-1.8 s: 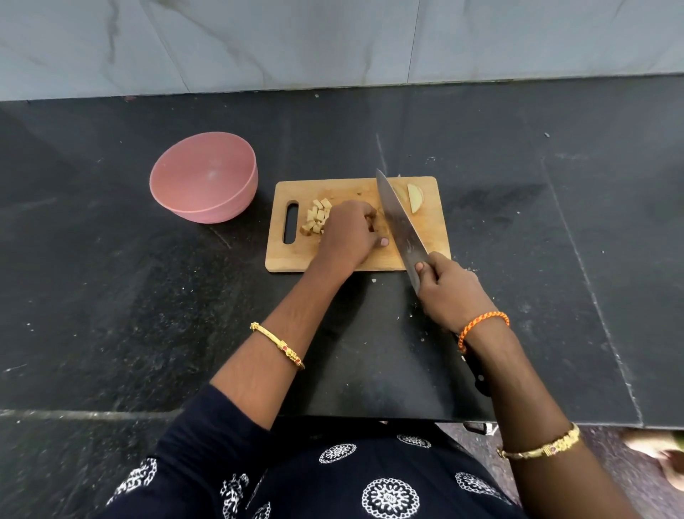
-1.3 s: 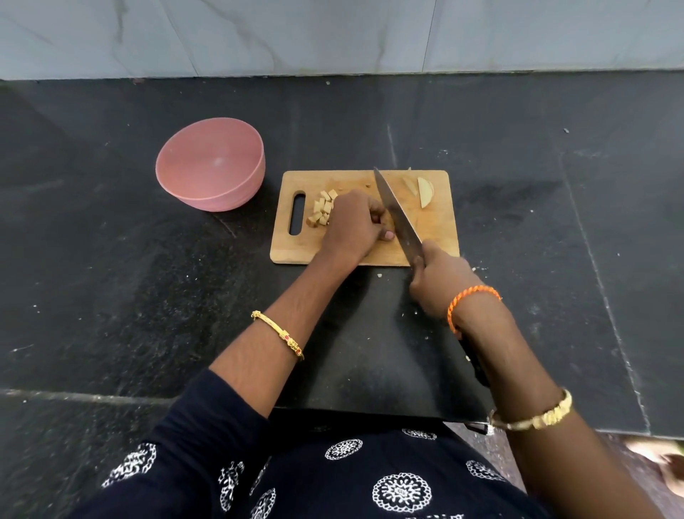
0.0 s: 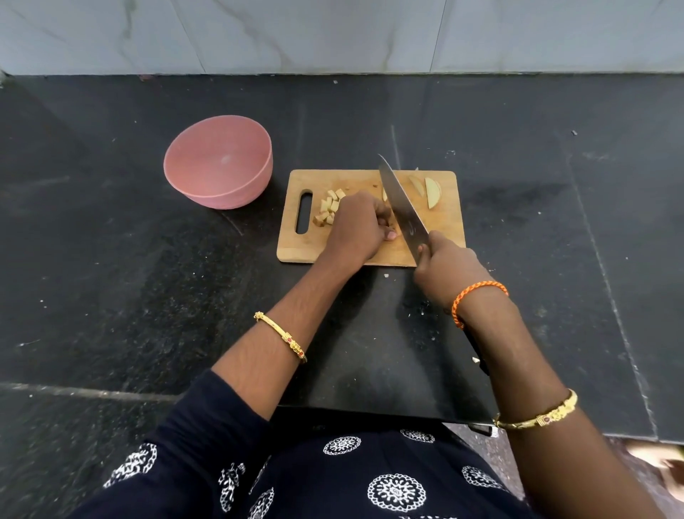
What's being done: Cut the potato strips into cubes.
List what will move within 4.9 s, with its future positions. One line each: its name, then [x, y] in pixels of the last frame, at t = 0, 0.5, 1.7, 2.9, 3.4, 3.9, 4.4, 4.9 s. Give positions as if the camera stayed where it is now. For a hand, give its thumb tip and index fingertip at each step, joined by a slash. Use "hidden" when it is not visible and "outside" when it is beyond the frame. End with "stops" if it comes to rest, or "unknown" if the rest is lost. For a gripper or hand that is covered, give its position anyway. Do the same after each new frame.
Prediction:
large kitchen knife with black handle: [419, 244] [444, 298] [406, 230] [485, 279] [461, 287] [466, 273] [476, 279] [474, 286]
bunch of potato strips: [390, 219] [394, 221] [390, 220] [408, 217] [412, 220] [402, 224] [405, 221] [413, 222]
left hand: [391, 227]/[388, 210] [387, 228]/[392, 227] [393, 225]/[388, 211] [401, 204]/[421, 193] [398, 206]/[400, 213] [427, 174]/[417, 176] [407, 199]/[415, 201] [409, 217]/[414, 205]
right hand: [418, 247]/[420, 250] [445, 303]/[449, 320] [407, 247]/[408, 243] [482, 273]/[475, 296] [463, 282]/[467, 309] [465, 271]/[473, 296] [475, 277]/[476, 300] [473, 282]/[479, 311]

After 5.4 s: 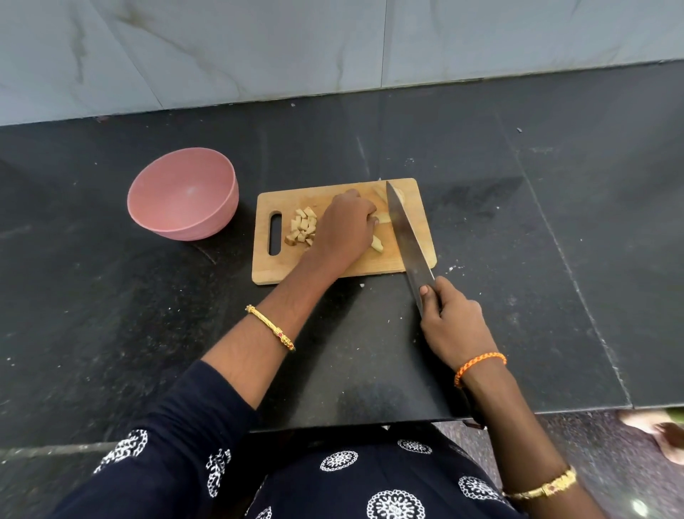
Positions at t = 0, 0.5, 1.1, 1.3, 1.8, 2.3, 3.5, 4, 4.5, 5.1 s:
large kitchen knife with black handle: [423, 284] [430, 275] [411, 255] [406, 244] [412, 272] [410, 251] [400, 252] [392, 261] [420, 273] [407, 287]
bunch of potato strips: [381, 223] [382, 225] [377, 227] [378, 226] [380, 227] [376, 228] [371, 228] [367, 232] [373, 232] [369, 237]
left hand: [376, 212]/[374, 209] [379, 215]/[376, 211] [374, 222]/[378, 214] [375, 223]/[376, 214] [375, 217]/[376, 212] [366, 226]/[371, 214] [368, 226]/[367, 214] [365, 224]/[367, 215] [369, 224]/[367, 212] [378, 241]/[377, 228]
right hand: [425, 284]/[432, 308] [432, 279]/[435, 302] [412, 255]/[413, 270] [408, 247]/[411, 256] [414, 290]/[420, 287] [410, 253]/[412, 262] [400, 256]/[403, 269] [395, 281]/[399, 270] [418, 278]/[418, 289] [407, 291]/[403, 307]

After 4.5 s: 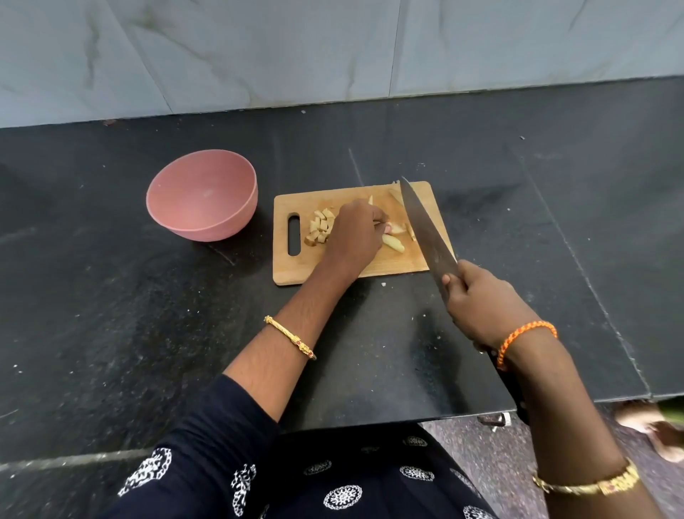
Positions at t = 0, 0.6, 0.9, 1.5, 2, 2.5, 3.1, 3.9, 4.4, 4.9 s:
large kitchen knife with black handle: [446, 270] [432, 284] [425, 282] [440, 312] [410, 263] [423, 284] [407, 264] [433, 301] [424, 258] [408, 255]
bunch of potato strips: [394, 231] [391, 236] [392, 237] [387, 232] [386, 232] [385, 230] [377, 231] [380, 230] [384, 231] [376, 230]
left hand: [388, 224]/[385, 213] [398, 241]/[396, 228] [395, 241]/[389, 227] [388, 239]/[382, 221] [387, 234]/[383, 217] [383, 230]/[382, 215] [372, 230]/[373, 213] [373, 224]/[377, 216] [379, 216]/[378, 211] [373, 219]/[372, 191]
right hand: [445, 274]/[444, 286] [432, 288]/[428, 304] [426, 287]/[425, 298] [441, 322]/[445, 333] [412, 280]/[415, 279] [427, 299]/[431, 300] [406, 271]/[408, 279] [432, 307]/[434, 320] [424, 263]/[421, 273] [406, 257]/[403, 265]

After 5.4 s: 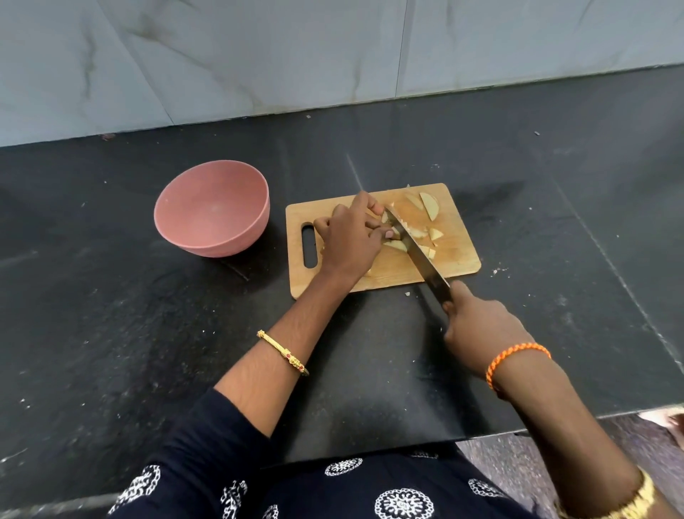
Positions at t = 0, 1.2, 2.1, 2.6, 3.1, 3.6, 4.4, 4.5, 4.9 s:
large kitchen knife with black handle: [441, 289] [416, 269] [439, 257] [442, 266] [465, 275] [476, 272] [471, 277] [467, 287] [448, 296]
left hand: [392, 223]/[383, 210] [391, 229]/[390, 219] [386, 210]/[391, 209] [386, 206]/[386, 211] [379, 212]/[385, 210] [395, 200]/[375, 156] [400, 234]/[395, 226] [403, 248]/[396, 241] [390, 251]/[394, 247]
right hand: [447, 307]/[448, 305] [415, 291]/[420, 285] [438, 262]/[434, 269] [443, 278]/[441, 277] [467, 277]/[463, 282] [470, 271]/[466, 283] [466, 277]/[459, 289] [463, 287]/[455, 299] [448, 302]/[459, 324]

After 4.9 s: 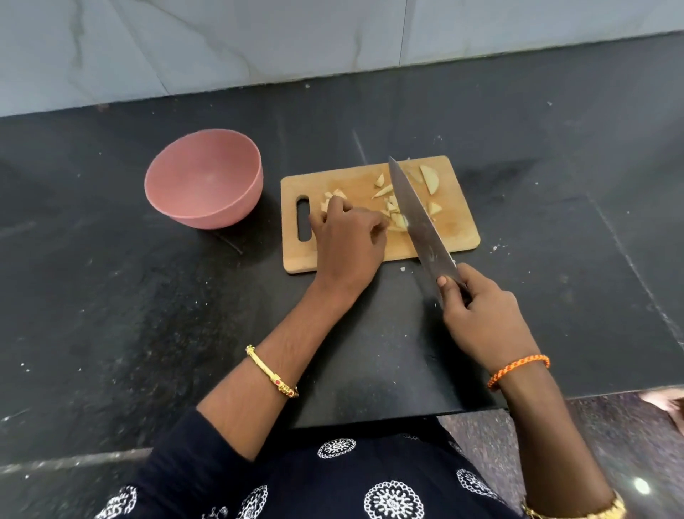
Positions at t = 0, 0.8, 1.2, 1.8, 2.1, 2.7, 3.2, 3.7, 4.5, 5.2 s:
large kitchen knife with black handle: [442, 271] [429, 255] [465, 279] [431, 264] [422, 265] [493, 257] [495, 249] [468, 224] [456, 205] [442, 198]
left hand: [386, 224]/[390, 220] [386, 225]/[392, 222] [388, 225]/[388, 222] [378, 228]/[370, 200] [381, 225]/[374, 211] [452, 258]/[439, 240] [471, 263]/[460, 249] [434, 256]/[431, 254] [384, 181]/[376, 173] [380, 179]/[377, 181]
right hand: [443, 276]/[453, 300] [441, 272]/[437, 263] [473, 293]/[484, 298] [434, 275]/[437, 281] [427, 279]/[429, 277] [490, 261]/[514, 283] [495, 251]/[508, 273] [463, 222]/[469, 240] [453, 208]/[467, 227] [445, 202]/[451, 210]

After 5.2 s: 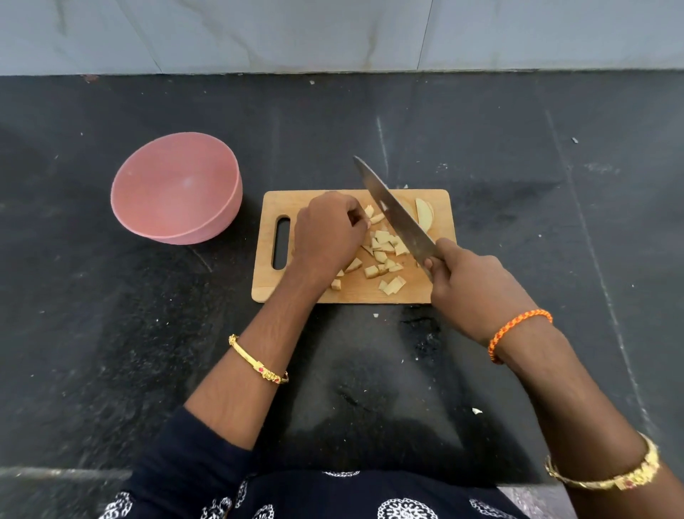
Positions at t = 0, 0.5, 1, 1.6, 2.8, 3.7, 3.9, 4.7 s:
large kitchen knife with black handle: [426, 253] [425, 261] [458, 289] [463, 305] [425, 296] [450, 227] [465, 237] [419, 267]
left hand: [367, 213]/[365, 213] [370, 209]/[367, 213] [361, 209]/[363, 189] [383, 189]/[404, 169] [380, 218]/[393, 191] [356, 239]/[366, 225] [354, 217]/[368, 191] [369, 215]/[370, 210]
right hand: [428, 257]/[433, 268] [430, 277]/[431, 271] [456, 293]/[456, 303] [459, 305]/[459, 318] [415, 290]/[402, 292] [443, 218]/[431, 220] [457, 231]/[449, 237] [421, 268]/[421, 282]

